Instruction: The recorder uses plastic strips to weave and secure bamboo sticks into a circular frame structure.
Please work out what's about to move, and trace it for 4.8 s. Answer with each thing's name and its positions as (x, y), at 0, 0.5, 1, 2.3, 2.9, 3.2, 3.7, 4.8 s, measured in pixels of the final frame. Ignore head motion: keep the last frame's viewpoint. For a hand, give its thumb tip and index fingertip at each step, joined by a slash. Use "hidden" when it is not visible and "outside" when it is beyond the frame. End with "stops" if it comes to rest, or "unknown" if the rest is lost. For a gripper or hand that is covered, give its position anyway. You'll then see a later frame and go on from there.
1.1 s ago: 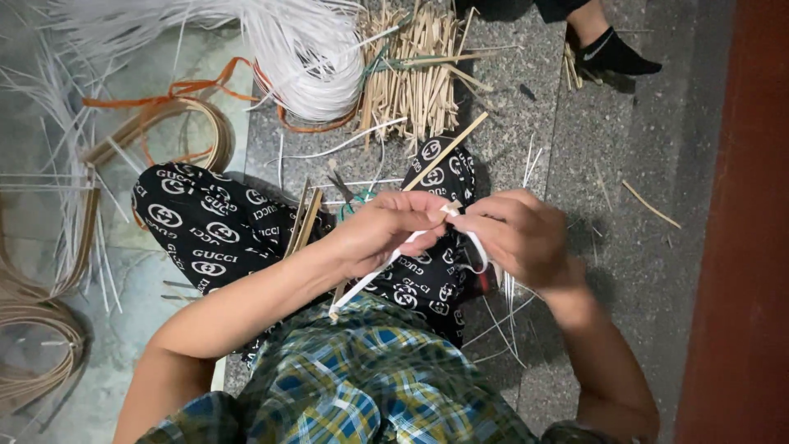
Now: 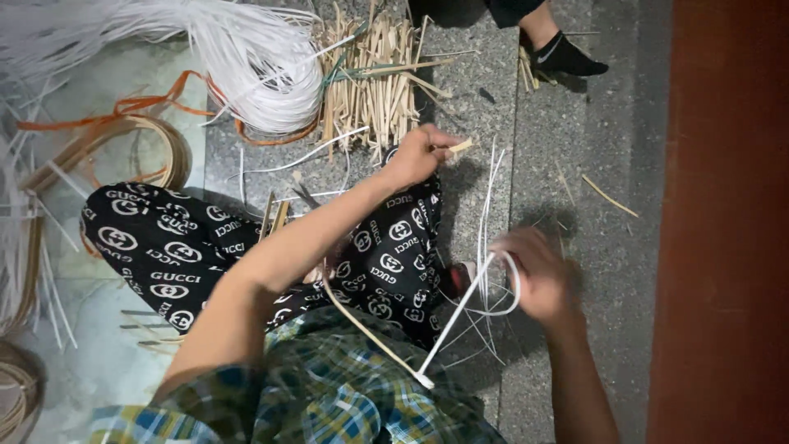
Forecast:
long flexible bamboo strip: (335, 300) (177, 296) (169, 312) (151, 320) (157, 320) (154, 322) (151, 324) (146, 337)
white plastic strip: (475, 286) (384, 287) (369, 285) (363, 278) (375, 282) (375, 284) (358, 284) (354, 293)
left hand: (448, 152)/(462, 140) (353, 233)/(358, 224) (354, 252)/(357, 243) (366, 269)/(347, 254) (342, 265)/(366, 241) (339, 263)/(367, 239) (334, 265)/(357, 238) (337, 269)/(354, 244)
right hand: (504, 251)/(499, 242) (395, 242)/(392, 237) (379, 238)/(376, 234) (360, 222)/(353, 219) (448, 215)/(448, 223) (464, 219)/(460, 227) (393, 286)/(384, 283) (369, 198)/(364, 215)

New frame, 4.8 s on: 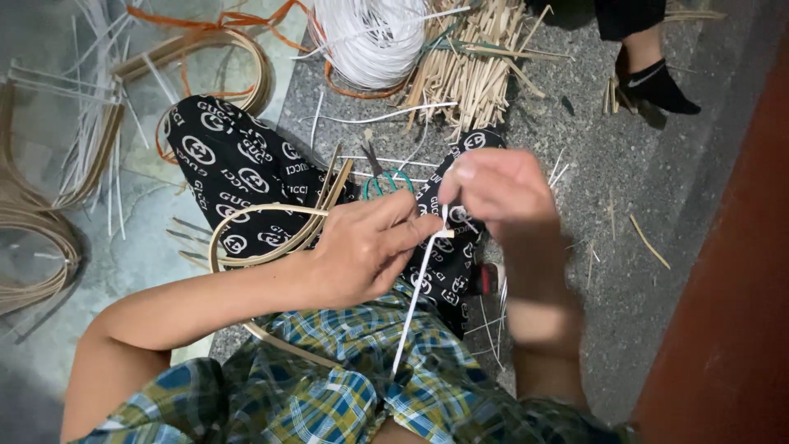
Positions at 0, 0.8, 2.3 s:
long flexible bamboo strip: (213, 257) (248, 245) (258, 244)
white plastic strip: (422, 271) (419, 260) (413, 257)
left hand: (408, 243)/(439, 224) (423, 190)/(439, 178) (418, 183)/(432, 166)
right hand: (466, 181)/(451, 197) (439, 206)/(452, 177) (439, 183)/(437, 174)

